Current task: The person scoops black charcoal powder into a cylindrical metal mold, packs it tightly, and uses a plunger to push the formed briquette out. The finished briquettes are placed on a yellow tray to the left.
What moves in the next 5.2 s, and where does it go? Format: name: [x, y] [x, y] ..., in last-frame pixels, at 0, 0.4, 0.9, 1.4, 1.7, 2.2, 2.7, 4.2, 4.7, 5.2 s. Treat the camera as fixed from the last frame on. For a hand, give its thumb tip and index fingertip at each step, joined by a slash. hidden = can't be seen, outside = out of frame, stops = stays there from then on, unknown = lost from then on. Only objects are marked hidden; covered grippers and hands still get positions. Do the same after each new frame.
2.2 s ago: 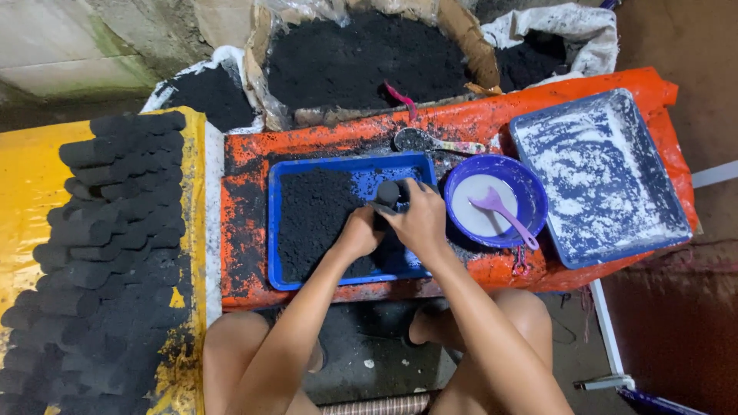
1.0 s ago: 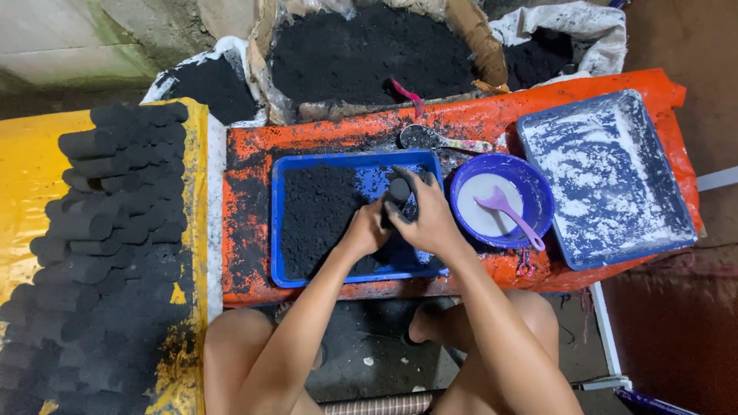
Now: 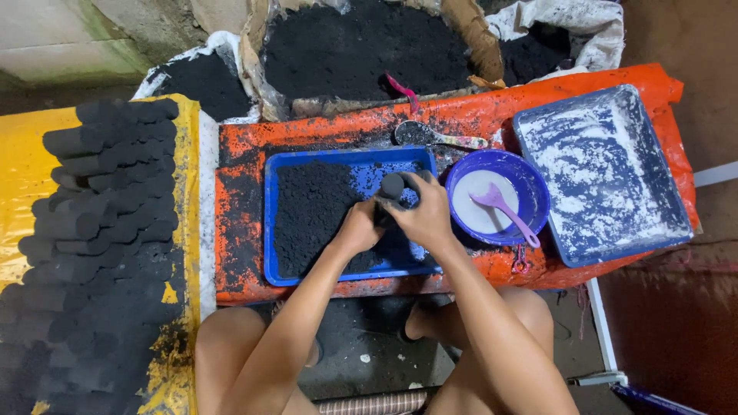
right hand: [383, 202]/[392, 182] [378, 202]/[390, 188] [375, 201]/[386, 182] [375, 191]/[399, 190] [387, 204]/[388, 189] [380, 189]/[396, 173] [372, 198]/[389, 184] [379, 188]/[389, 155] [378, 194]/[388, 169] [378, 193]/[395, 172]

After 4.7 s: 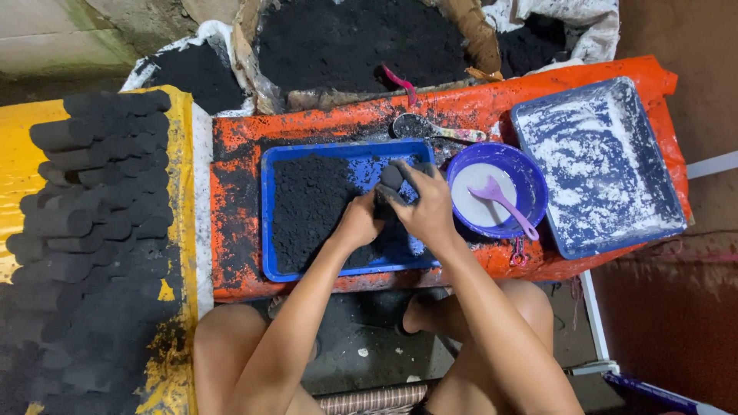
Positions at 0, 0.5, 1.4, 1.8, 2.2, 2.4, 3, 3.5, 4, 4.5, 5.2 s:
left hand: [387, 212]/[389, 200] [387, 219]/[380, 199] [383, 217]/[380, 190] [384, 221]/[379, 200] [385, 221]/[380, 200] [385, 221]/[382, 197] [381, 220]/[381, 190] [380, 220]/[379, 185] [381, 218]/[382, 200] [385, 216]/[385, 195] [384, 215]/[385, 189]
right hand: [381, 189]/[391, 163] [380, 188]/[398, 166] [390, 200]/[391, 167] [380, 189]/[398, 168] [381, 187]/[405, 180] [378, 190]/[385, 168] [380, 195]/[384, 170] [385, 193]/[383, 168] [380, 200]/[396, 177] [388, 185]/[398, 170] [386, 198]/[391, 181]

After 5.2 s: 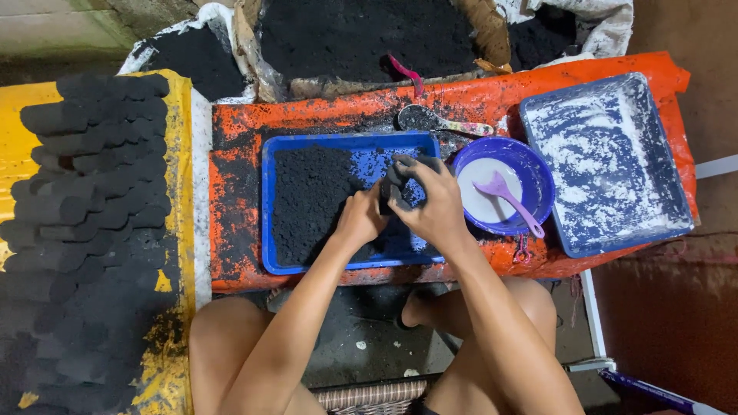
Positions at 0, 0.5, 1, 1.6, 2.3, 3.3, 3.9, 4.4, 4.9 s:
cylindrical metal mold: [384, 203] [386, 204] [386, 202] [385, 203] [386, 201] [354, 177] [353, 208] [363, 205] [371, 192]
black plunger: [397, 174] [398, 175] [399, 173] [398, 173] [400, 172] [413, 190] [402, 200] [406, 198] [416, 184]
black charcoal briquette: hidden hidden hidden hidden hidden hidden hidden [320, 211] [327, 197]
left hand: [387, 209]/[388, 181] [388, 213]/[386, 193] [393, 211]/[387, 190] [393, 207]/[388, 189] [387, 214]/[384, 194] [359, 181]/[369, 164] [377, 192]/[376, 197] [389, 187]/[385, 198] [376, 190]/[384, 173]
right hand: [390, 191]/[397, 174] [392, 183]/[404, 164] [395, 186]/[402, 159] [391, 188]/[398, 164] [397, 181]/[402, 169] [426, 198]/[419, 181] [409, 175]/[417, 207] [409, 175]/[419, 205] [416, 162]/[424, 190]

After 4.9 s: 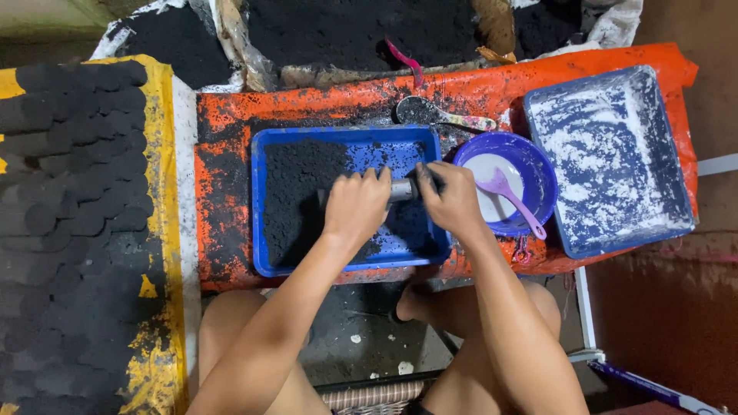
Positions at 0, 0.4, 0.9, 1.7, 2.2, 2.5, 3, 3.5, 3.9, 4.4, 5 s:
black plunger: [419, 188] [417, 191] [414, 200] [411, 195] [412, 201] [416, 208] [413, 200] [414, 202] [417, 208] [413, 206] [412, 194]
left hand: [374, 192]/[384, 173] [375, 182]/[382, 186] [375, 189]/[379, 203] [376, 187]/[379, 200] [377, 193]/[380, 202] [384, 196]/[386, 206] [379, 194]/[380, 204] [380, 192]/[384, 199] [384, 196]/[389, 203] [380, 191]/[382, 204] [370, 186]/[369, 202]
right hand: [419, 164]/[427, 195] [417, 169]/[425, 201] [414, 182]/[423, 213] [411, 177]/[416, 201] [415, 185]/[420, 210] [416, 192]/[419, 218] [413, 176]/[424, 211] [416, 186]/[420, 216] [415, 191]/[417, 210] [411, 195]/[405, 200] [406, 197]/[398, 183]

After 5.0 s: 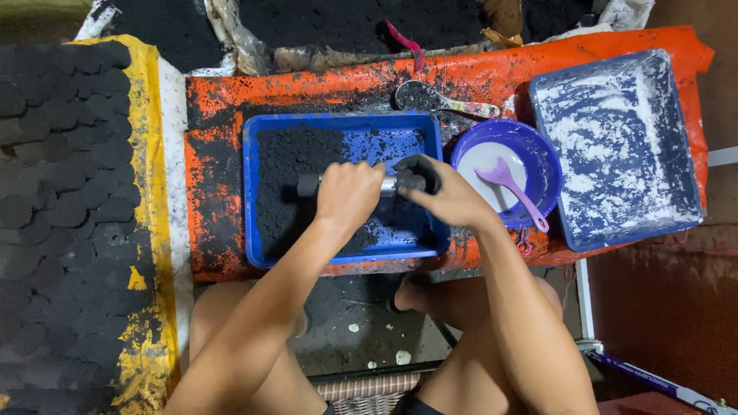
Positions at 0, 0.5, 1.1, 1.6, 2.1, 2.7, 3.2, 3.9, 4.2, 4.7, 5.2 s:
cylindrical metal mold: [357, 184] [357, 182] [355, 181] [377, 172] [386, 174] [382, 183] stops
black plunger: [411, 183] [409, 184] [404, 184] [422, 179] [428, 179] [416, 187] [404, 193] [405, 185] [403, 188] [402, 192] [410, 192]
black charcoal briquette: [308, 184] [307, 182] [298, 187] [298, 187] [298, 188] [313, 173] [353, 176] [358, 174] [357, 174] [365, 177] [372, 174]
left hand: [368, 175]/[366, 192] [366, 175]/[366, 192] [362, 173]/[365, 192] [369, 205]/[381, 155] [280, 199]/[287, 179] [315, 192]/[312, 169] [357, 174]/[358, 173] [369, 172]/[363, 175] [369, 177]/[359, 172] [369, 193]/[364, 167] [363, 180]/[357, 163]
right hand: [404, 187]/[396, 172] [393, 200]/[394, 182] [390, 194]/[387, 177] [404, 187]/[404, 170] [409, 189]/[411, 173] [408, 199]/[411, 183] [370, 195]/[375, 158] [372, 183]/[380, 153] [366, 189]/[376, 155] [373, 197]/[372, 162] [380, 186]/[381, 161]

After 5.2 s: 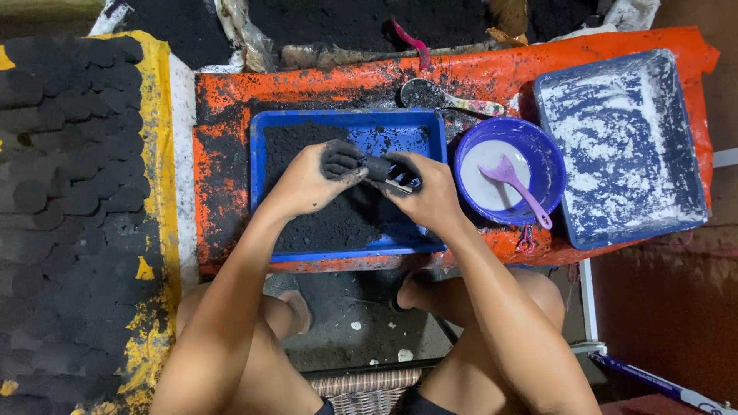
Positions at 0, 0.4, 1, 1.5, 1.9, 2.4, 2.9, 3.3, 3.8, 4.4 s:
cylindrical metal mold: [385, 180] [376, 180] [381, 185] [379, 188] [382, 192] [374, 221] [380, 226] stops
black plunger: [412, 184] [408, 184] hidden hidden hidden [420, 231] [426, 244] stops
black charcoal briquette: [375, 167] [376, 162] [363, 172] [360, 172] [362, 173] [214, 265] outside outside [7, 375] outside
left hand: [366, 173]/[360, 157] [382, 181]/[370, 154] [377, 180]/[353, 164] [372, 184]/[350, 167] [379, 189]/[350, 171] [255, 269]/[217, 263] outside [25, 370]/outside [46, 361]/[8, 373] outside
right hand: [382, 179]/[384, 154] [382, 173]/[387, 152] [372, 182]/[374, 163] [370, 190]/[373, 169] [373, 192]/[377, 167] [407, 234]/[412, 210] [396, 286]/[394, 267] [396, 290]/[397, 274] [392, 292]/[393, 275] [390, 285]/[396, 280]

